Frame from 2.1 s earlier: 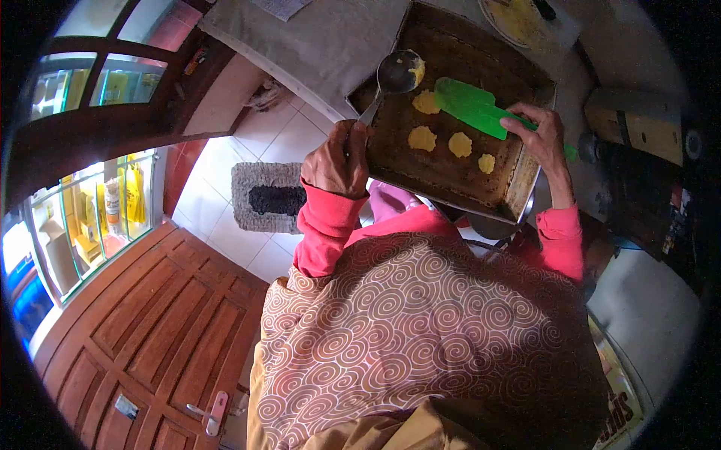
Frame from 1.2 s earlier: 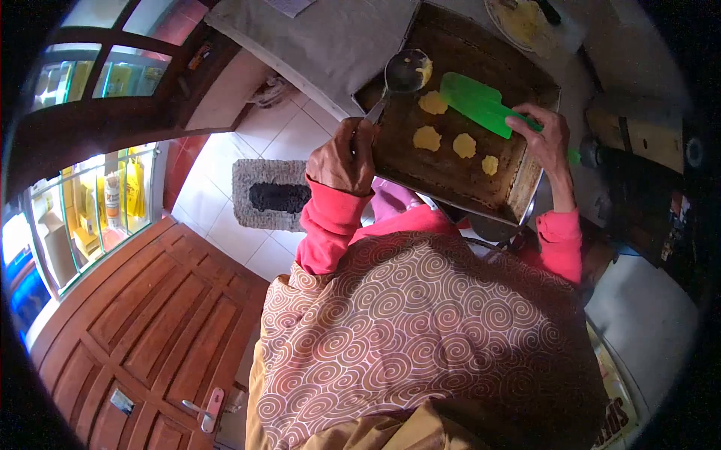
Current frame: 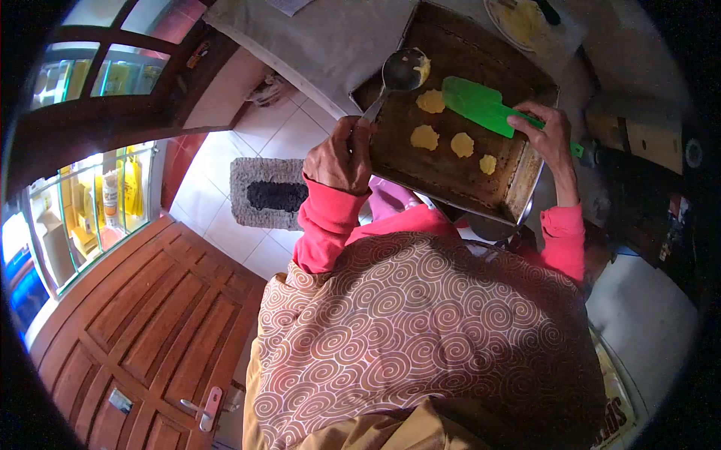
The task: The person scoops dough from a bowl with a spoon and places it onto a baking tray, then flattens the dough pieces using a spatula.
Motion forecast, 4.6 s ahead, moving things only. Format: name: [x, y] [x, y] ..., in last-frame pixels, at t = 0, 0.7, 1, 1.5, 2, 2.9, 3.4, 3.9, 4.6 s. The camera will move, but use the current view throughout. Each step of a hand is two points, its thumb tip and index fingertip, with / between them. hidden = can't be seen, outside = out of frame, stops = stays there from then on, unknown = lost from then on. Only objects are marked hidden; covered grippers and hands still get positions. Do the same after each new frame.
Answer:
green plastic spatula: [492, 112] [482, 110] [479, 112] [481, 114] [476, 110] [476, 110] [492, 120] [489, 122] [492, 131]
right hand: [513, 120]/[519, 110] [501, 115]/[505, 109] [499, 118]/[505, 112] [502, 119]/[508, 114] [497, 114]/[503, 109] [496, 116]/[501, 109] [510, 128]/[515, 123] [509, 130]/[514, 128] [509, 138]/[515, 132]

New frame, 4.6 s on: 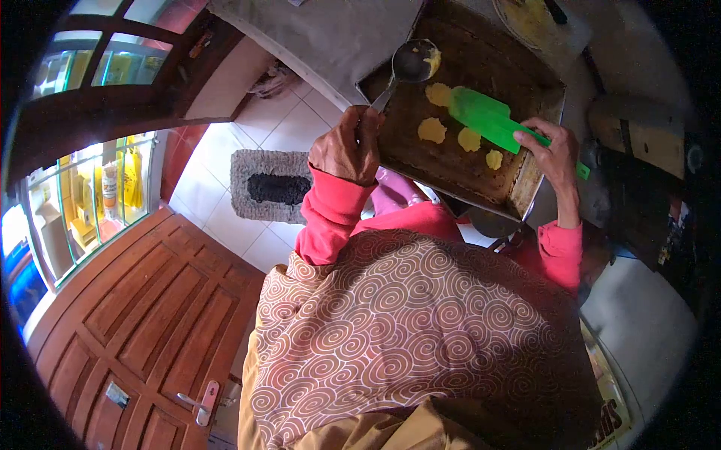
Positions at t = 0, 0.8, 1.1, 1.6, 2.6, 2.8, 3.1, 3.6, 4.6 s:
green plastic spatula: [499, 126] [562, 141] [584, 187] [562, 272] [575, 318] [574, 315] [569, 308] [558, 293] [567, 292]
metal spoon: [400, 77] [402, 74] [418, 70] [483, 157] [555, 289] [558, 292] [557, 290] [545, 280] [546, 278]
left hand: [372, 116]/[371, 118] [369, 117]/[372, 118] [375, 109]/[381, 110] [434, 174]/[431, 174] [541, 295]/[538, 292] [543, 297]/[541, 294] [543, 293]/[543, 290] [533, 281]/[529, 282] [532, 277]/[527, 281]
right hand: [517, 133]/[523, 128] [577, 159]/[576, 158] [590, 215]/[594, 208] [561, 300]/[568, 290] [575, 330]/[582, 328] [575, 327]/[581, 324] [569, 320]/[576, 317] [557, 306]/[562, 301] [572, 302]/[578, 297]

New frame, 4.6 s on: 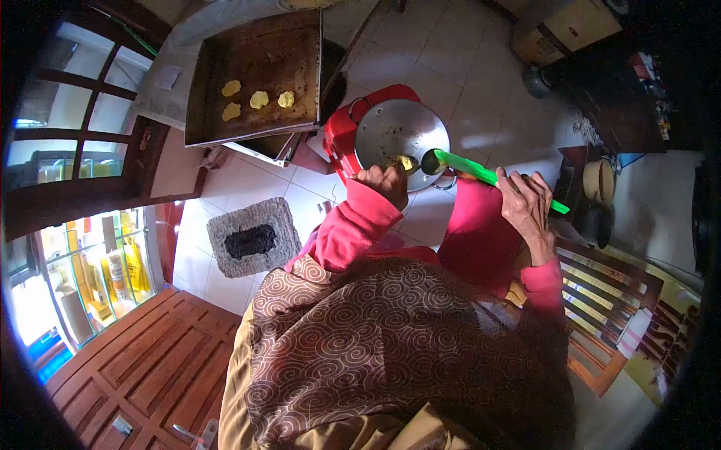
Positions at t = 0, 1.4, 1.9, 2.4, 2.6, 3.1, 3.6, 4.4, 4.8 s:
green plastic spatula: [482, 173] [446, 176] [425, 169] [424, 175] [423, 176] [423, 171] [411, 178] [409, 180] [431, 176]
metal spoon: [421, 168] [371, 173] [379, 155] [377, 156] [376, 156] [378, 158] [376, 158] [374, 157] [365, 162]
small yellow dough piece: hidden hidden hidden hidden hidden hidden [389, 170] [386, 170] [407, 160]
left hand: [399, 176]/[391, 182] [361, 186]/[356, 183] [367, 175]/[366, 174] [375, 180]/[369, 175] [378, 184]/[371, 175] [375, 181]/[370, 179] [371, 179]/[366, 178] [376, 188]/[366, 177] [357, 184]/[356, 182]
right hand: [504, 184]/[503, 170] [458, 183]/[456, 174] [442, 176]/[435, 166] [438, 185]/[432, 173] [436, 188]/[433, 177] [433, 179]/[433, 170] [422, 183]/[420, 173] [419, 188]/[420, 186] [444, 185]/[445, 189]

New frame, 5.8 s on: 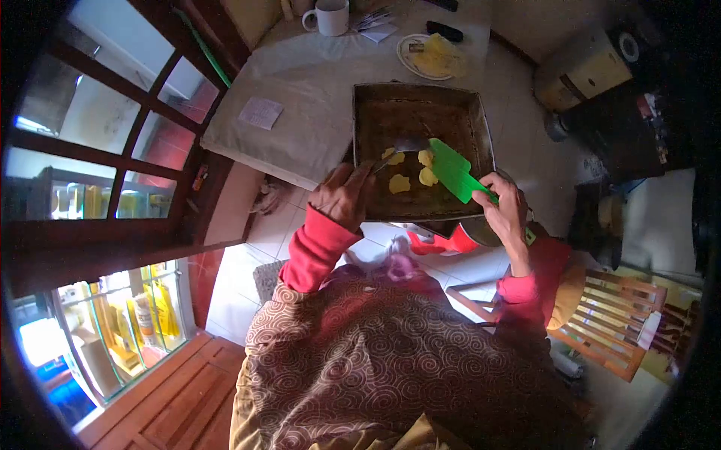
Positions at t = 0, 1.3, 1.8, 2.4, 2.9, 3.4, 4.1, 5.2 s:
green plastic spatula: [462, 180] [469, 161] [470, 167] [469, 158] [473, 162] [470, 159] [466, 156] [462, 166]
metal spoon: [395, 152] [412, 141] [411, 142] [408, 141] [407, 142] [395, 144] [391, 144] [392, 126]
left hand: [369, 183]/[369, 164] [384, 166]/[397, 148] [385, 166]/[388, 150] [389, 159]/[383, 153] [383, 163]/[382, 143] [371, 156]/[366, 154] [371, 161]/[364, 156] [370, 148]/[362, 141]
right hand: [478, 194]/[484, 186] [485, 176]/[490, 172] [487, 182]/[492, 177] [488, 172]/[491, 168] [491, 174]/[494, 170] [489, 170]/[492, 166] [485, 162]/[489, 156] [473, 177]/[475, 163]

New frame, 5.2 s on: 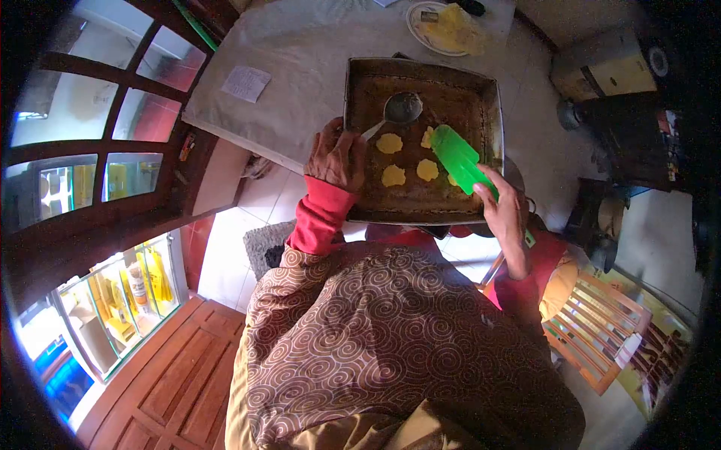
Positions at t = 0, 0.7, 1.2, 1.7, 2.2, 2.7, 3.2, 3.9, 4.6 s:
green plastic spatula: [466, 169] [458, 167] [462, 168] [461, 169] [466, 175] [463, 164] [459, 171] [483, 141] [475, 139]
right hand: [477, 184]/[482, 166] [472, 181]/[472, 161] [477, 184]/[478, 166] [477, 184]/[478, 167] [482, 188]/[483, 173] [477, 180]/[479, 163] [475, 185]/[477, 169] [502, 155]/[503, 141] [494, 142]/[495, 135]

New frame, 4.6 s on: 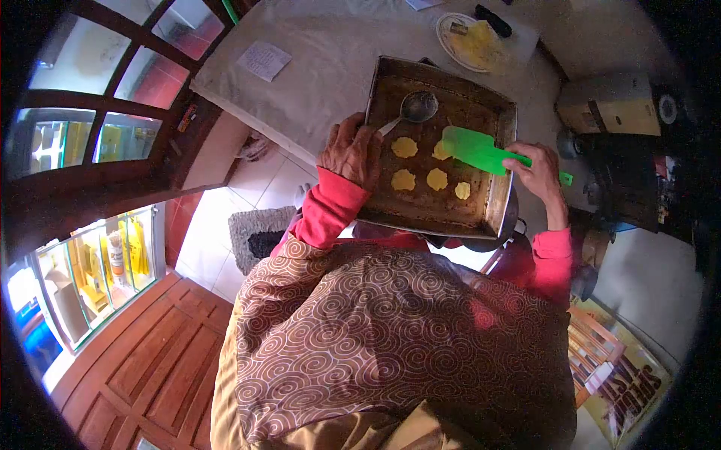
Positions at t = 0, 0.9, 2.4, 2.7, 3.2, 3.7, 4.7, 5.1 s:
green plastic spatula: [489, 156] [490, 164] [474, 191] [469, 188] [469, 189] [501, 173] [495, 179] [491, 177]
right hand: [508, 162]/[508, 156] [510, 172]/[513, 166] [487, 204]/[493, 201] [485, 205]/[490, 203] [482, 202]/[488, 204] [513, 182]/[520, 180] [510, 185]/[517, 183] [506, 184]/[514, 180]

